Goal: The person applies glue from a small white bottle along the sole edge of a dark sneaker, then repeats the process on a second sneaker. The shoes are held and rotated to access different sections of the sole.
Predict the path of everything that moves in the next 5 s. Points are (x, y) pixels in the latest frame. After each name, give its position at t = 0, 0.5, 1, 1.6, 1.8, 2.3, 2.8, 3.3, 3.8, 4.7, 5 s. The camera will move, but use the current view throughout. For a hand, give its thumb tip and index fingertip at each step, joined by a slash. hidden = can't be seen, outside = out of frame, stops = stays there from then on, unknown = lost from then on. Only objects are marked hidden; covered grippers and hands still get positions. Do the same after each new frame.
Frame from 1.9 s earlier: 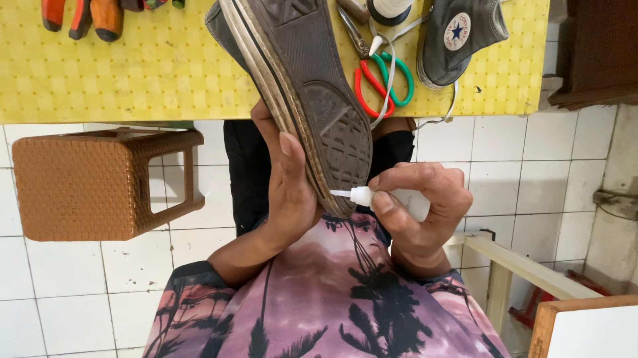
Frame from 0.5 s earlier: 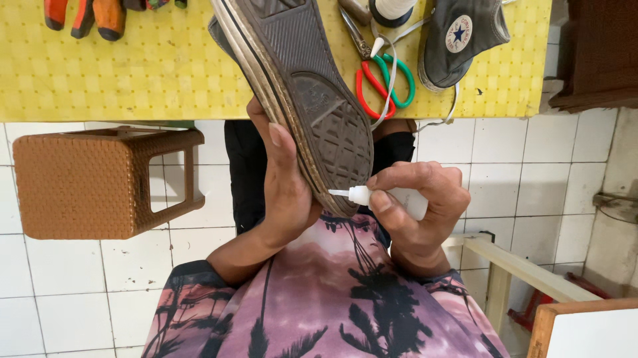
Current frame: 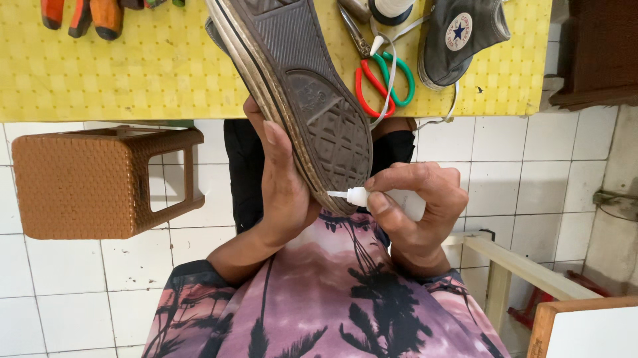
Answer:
dark high-top sneaker with brown sole: (292, 60) (282, 58) (270, 58) (270, 58) (266, 57) (253, 55) (240, 54) (238, 55) (238, 58) (231, 59) (232, 60)
small white glue bottle: (392, 203) (389, 207) (387, 210) (389, 209) (389, 209) (389, 210) (389, 211) (389, 213) (389, 215) (395, 217) (395, 217)
left hand: (266, 133)/(249, 102) (248, 130)/(249, 96) (229, 127)/(244, 88) (233, 121)/(262, 81) (234, 122)/(276, 83) (222, 113)/(278, 75) (207, 114)/(282, 89) (204, 114)/(279, 84) (201, 114)/(281, 88) (188, 110)/(261, 68) (191, 111)/(256, 61)
right hand: (368, 194)/(371, 192) (365, 200)/(369, 198) (362, 205)/(364, 203) (364, 203)/(365, 201) (363, 203)/(366, 201) (365, 205)/(365, 203) (369, 205)/(370, 201) (370, 208)/(369, 204) (369, 210)/(369, 206) (376, 211)/(376, 208) (375, 212)/(375, 208)

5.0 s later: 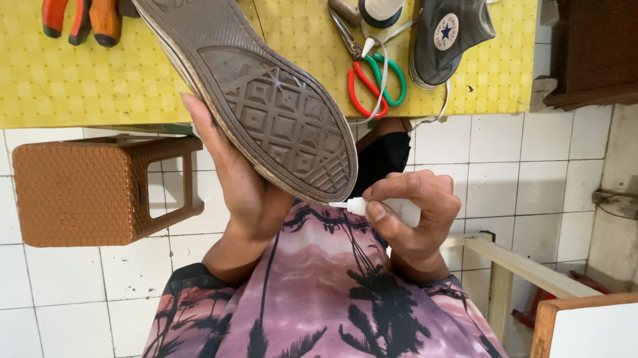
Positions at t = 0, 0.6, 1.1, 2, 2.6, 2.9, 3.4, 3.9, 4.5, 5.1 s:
dark high-top sneaker with brown sole: (228, 60) (219, 58) (219, 60) (215, 59) (214, 59) (214, 59) (256, 81) (323, 126) (343, 114) (344, 121)
small white glue bottle: (390, 210) (392, 211) (388, 211) (391, 209) (398, 206) (398, 207) (395, 167) (395, 156) (403, 150) (387, 149)
left hand: (189, 108)/(251, 60) (178, 110)/(240, 60) (182, 111)/(249, 69) (175, 110)/(236, 66) (172, 107)/(232, 59) (171, 106)/(231, 58) (218, 124)/(273, 91) (294, 146)/(349, 128) (339, 162)/(319, 87) (312, 144)/(301, 71)
right hand: (369, 206)/(370, 202) (373, 206)/(374, 202) (370, 205)/(369, 202) (372, 204)/(372, 200) (381, 203)/(380, 196) (380, 203)/(379, 198) (397, 187)/(391, 156) (405, 166)/(394, 140) (415, 163)/(400, 139) (397, 165)/(383, 140)

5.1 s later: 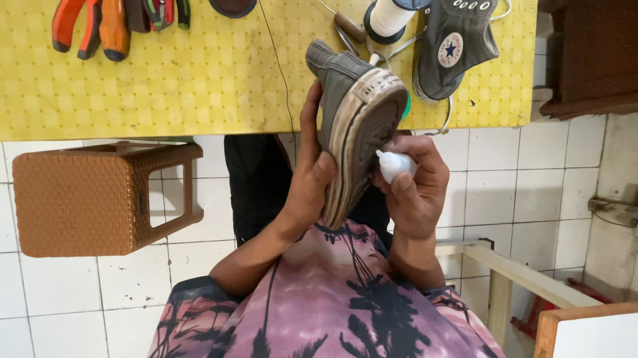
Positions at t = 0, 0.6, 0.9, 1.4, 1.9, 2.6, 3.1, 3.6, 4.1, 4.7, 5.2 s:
dark high-top sneaker with brown sole: (354, 139) (345, 154) (338, 167) (336, 168) (336, 172) (336, 185) (329, 185) (325, 185) (328, 187) (323, 186) (321, 185)
small white glue bottle: (397, 166) (386, 168) (416, 156) (410, 170) (433, 170) (447, 171) (437, 184) (433, 187) (438, 193) (433, 193) (432, 191)
left hand: (323, 163)/(311, 89) (316, 148)/(347, 127) (302, 145)/(347, 130) (305, 147)/(354, 135) (297, 157)/(338, 140) (285, 174)/(360, 175) (275, 175)/(359, 174) (271, 175)/(358, 176) (274, 183)/(349, 175) (268, 183)/(350, 171) (267, 184)/(352, 173)
right hand: (407, 184)/(391, 156) (389, 181)/(378, 155) (424, 173)/(415, 140) (418, 188)/(406, 158) (437, 188)/(435, 161) (445, 167)/(441, 155) (430, 183)/(433, 164) (425, 184)/(426, 168) stops

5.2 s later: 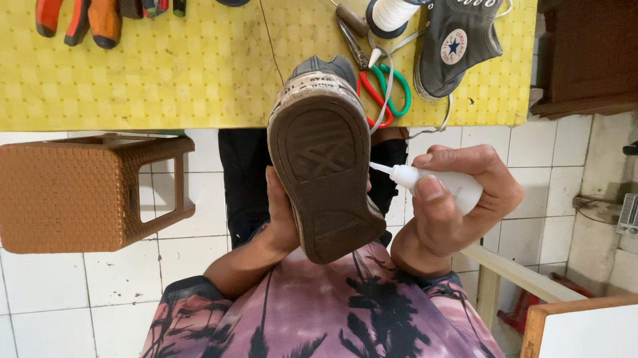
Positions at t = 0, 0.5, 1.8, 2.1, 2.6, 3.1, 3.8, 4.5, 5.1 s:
dark high-top sneaker with brown sole: (323, 179) (320, 175) (311, 169) (304, 163) (302, 161) (297, 156) (294, 155) (296, 155) (300, 157)
small white glue bottle: (440, 186) (435, 191) (427, 197) (422, 199) (420, 199) (415, 202) (416, 206) (415, 210) (418, 213)
left hand: (268, 177)/(355, 167) (261, 175)/(351, 165) (249, 165)/(348, 163) (243, 156)/(346, 158) (239, 155)/(342, 155) (233, 146)/(336, 148) (231, 138)/(334, 142) (231, 135)/(339, 142) (236, 136)/(344, 145)
right hand: (434, 181)/(432, 167) (423, 190)/(421, 170) (413, 194)/(413, 178) (407, 197)/(409, 182) (405, 198)/(406, 183) (400, 199)/(402, 184) (398, 203)/(396, 189) (393, 210)/(394, 194) (393, 213)/(397, 197)

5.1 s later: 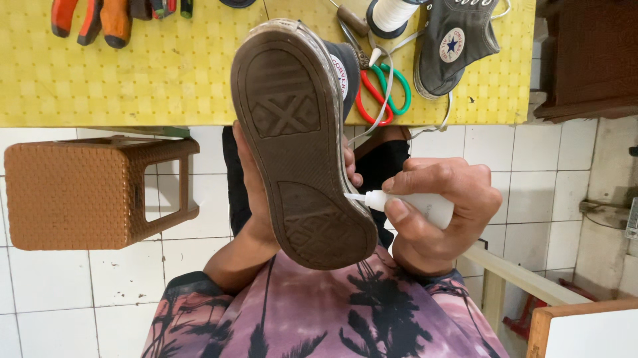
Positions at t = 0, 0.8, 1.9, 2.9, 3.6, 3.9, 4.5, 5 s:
dark high-top sneaker with brown sole: (298, 152) (293, 150) (296, 155) (280, 144) (255, 141) (258, 143) (244, 140) (247, 138)
small white glue bottle: (413, 206) (411, 205) (413, 207) (416, 215) stops
left hand: (237, 132)/(341, 141) (230, 133)/(334, 135) (233, 135)/(337, 141) (209, 130)/(319, 124) (179, 138)/(298, 135) (181, 139)/(302, 138) (189, 142)/(302, 139) (182, 140)/(305, 139)
right hand: (388, 206)/(392, 191) (388, 202)/(390, 191) (387, 204)/(393, 191) (390, 210)/(393, 200) (394, 216)/(396, 207) stops

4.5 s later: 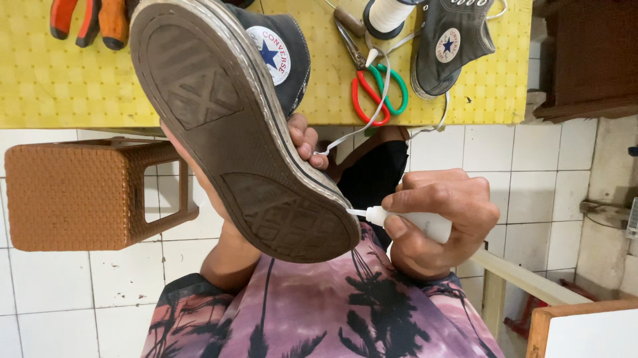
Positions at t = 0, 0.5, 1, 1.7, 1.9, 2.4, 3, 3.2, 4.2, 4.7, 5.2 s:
dark high-top sneaker with brown sole: (239, 141) (242, 140) (220, 136) (214, 134) (216, 132) (210, 129) (213, 127) (213, 125) (220, 127) (209, 126) (202, 125)
small white glue bottle: (412, 222) (411, 220) (410, 220) (409, 214) (409, 211) (406, 206) (409, 201) (409, 200) (408, 197) (407, 203) (406, 207)
left hand: (184, 143)/(297, 140) (177, 142)/(299, 140) (184, 141)/(269, 127) (166, 141)/(265, 118) (179, 132)/(262, 116) (144, 134)/(247, 113) (143, 129)/(244, 108) (144, 128)/(245, 107) (151, 125)/(245, 105) (141, 131)/(227, 95) (141, 136)/(220, 89)
right hand: (387, 217)/(390, 208) (385, 216)/(389, 206) (387, 215)/(388, 206) (385, 210)/(388, 203) (385, 205)/(388, 199) (381, 202)/(387, 194) (384, 197)/(388, 188) (385, 195)/(387, 187) (384, 193)/(387, 185) (382, 197)/(386, 193) (380, 202)/(385, 196)

